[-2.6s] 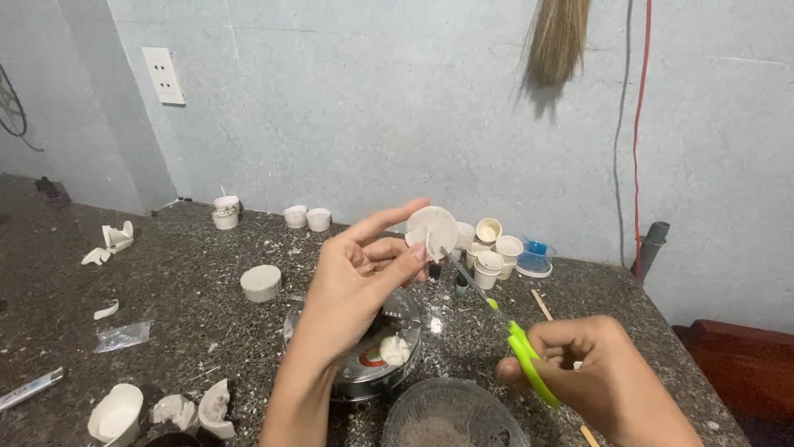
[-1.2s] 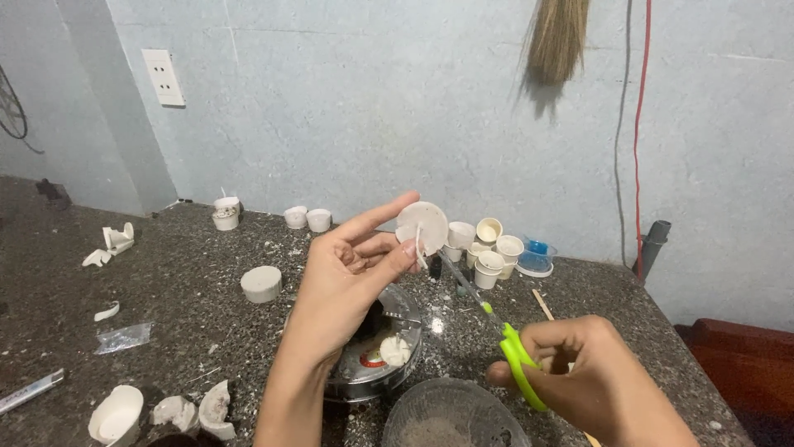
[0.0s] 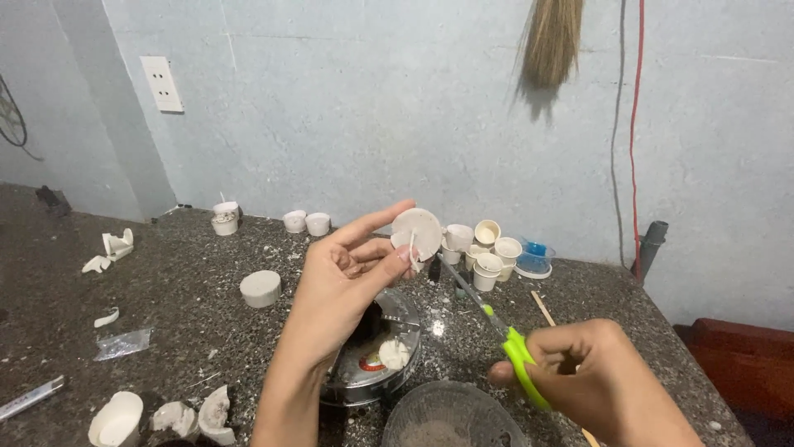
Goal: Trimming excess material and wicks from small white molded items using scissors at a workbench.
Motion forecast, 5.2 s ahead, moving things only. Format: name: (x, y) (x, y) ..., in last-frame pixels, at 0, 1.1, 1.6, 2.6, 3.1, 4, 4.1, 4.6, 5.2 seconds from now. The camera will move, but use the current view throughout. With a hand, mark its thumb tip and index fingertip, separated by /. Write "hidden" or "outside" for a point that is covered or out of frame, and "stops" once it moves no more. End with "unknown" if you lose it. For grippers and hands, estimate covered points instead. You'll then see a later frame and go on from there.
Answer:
left hand: (414, 257)/(412, 203) (413, 258)/(412, 205) (413, 260)/(413, 205) (416, 256)/(417, 208) (419, 258)/(421, 211) (399, 246)/(409, 211) (400, 244)/(408, 211) (407, 250)/(410, 210) (414, 255)/(417, 210)
right hand: (502, 354)/(564, 385) (508, 355)/(580, 364) (485, 377)/(552, 396) (506, 365)/(566, 399) (504, 359)/(531, 402) (503, 363)/(588, 376) (516, 364)/(549, 404) (491, 371)/(569, 382) (486, 373)/(558, 389)

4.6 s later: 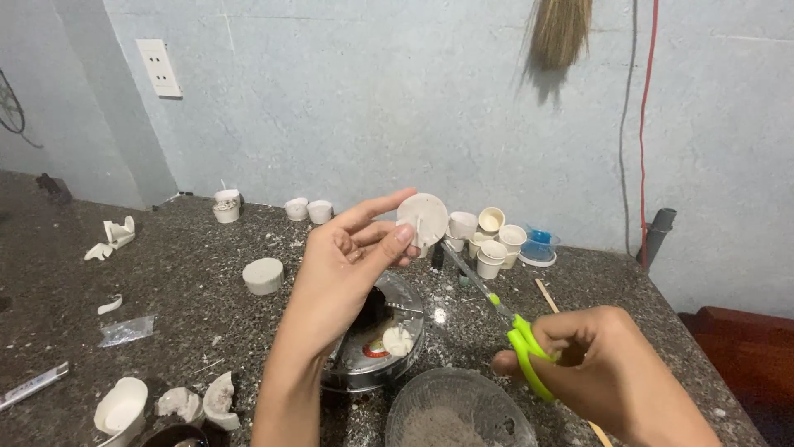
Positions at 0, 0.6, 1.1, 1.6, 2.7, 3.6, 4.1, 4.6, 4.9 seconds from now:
white molded disc with wick: (422, 219) (427, 222) (436, 227) (429, 224) (430, 224) (427, 232) stops
left hand: (412, 234)/(415, 194) (419, 239)/(422, 194) (428, 242)/(431, 196) (420, 238)/(423, 194) (416, 240)/(427, 193) (413, 229)/(430, 195) stops
right hand: (496, 356)/(576, 367) (491, 359)/(565, 374) (487, 350)/(571, 355) (494, 349)/(555, 371) (516, 345)/(573, 369) (498, 362)/(581, 374) (510, 350)/(591, 373) (501, 361)/(575, 380) (505, 355)/(592, 362)

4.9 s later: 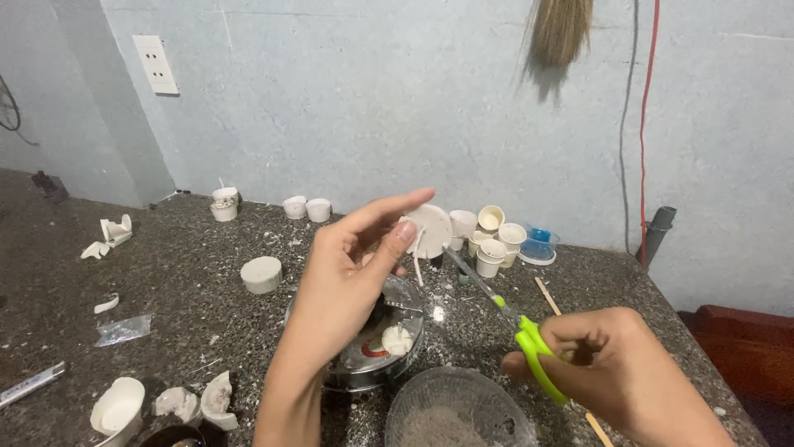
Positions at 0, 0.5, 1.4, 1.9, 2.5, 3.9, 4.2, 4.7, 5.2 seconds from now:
left hand: (414, 228)/(431, 190) (408, 228)/(418, 187) (422, 237)/(437, 202) (417, 235)/(434, 201) (403, 229)/(414, 191) (411, 235)/(417, 193) stops
right hand: (506, 355)/(594, 362) (509, 361)/(583, 380) (507, 353)/(508, 394) (499, 369)/(564, 396) (516, 359)/(589, 382) (528, 351)/(509, 393) (505, 373)/(571, 400) (497, 371)/(579, 387) (512, 338)/(584, 392)

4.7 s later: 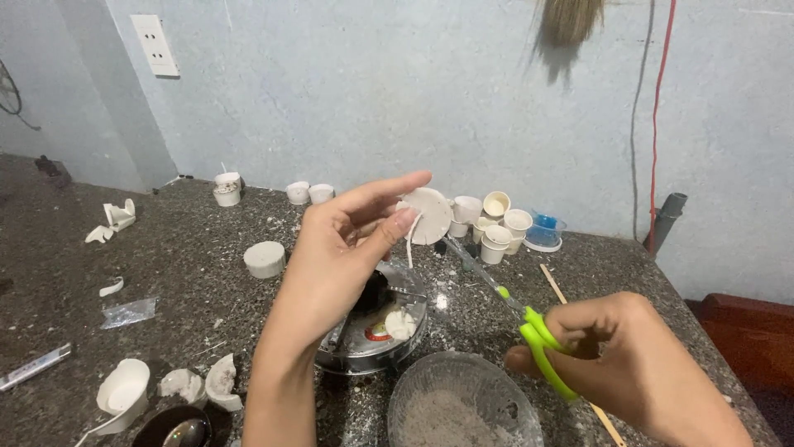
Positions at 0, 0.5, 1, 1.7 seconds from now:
right hand: (501, 356)/(584, 372) (517, 322)/(589, 377) (507, 358)/(588, 377) (506, 354)/(575, 381)

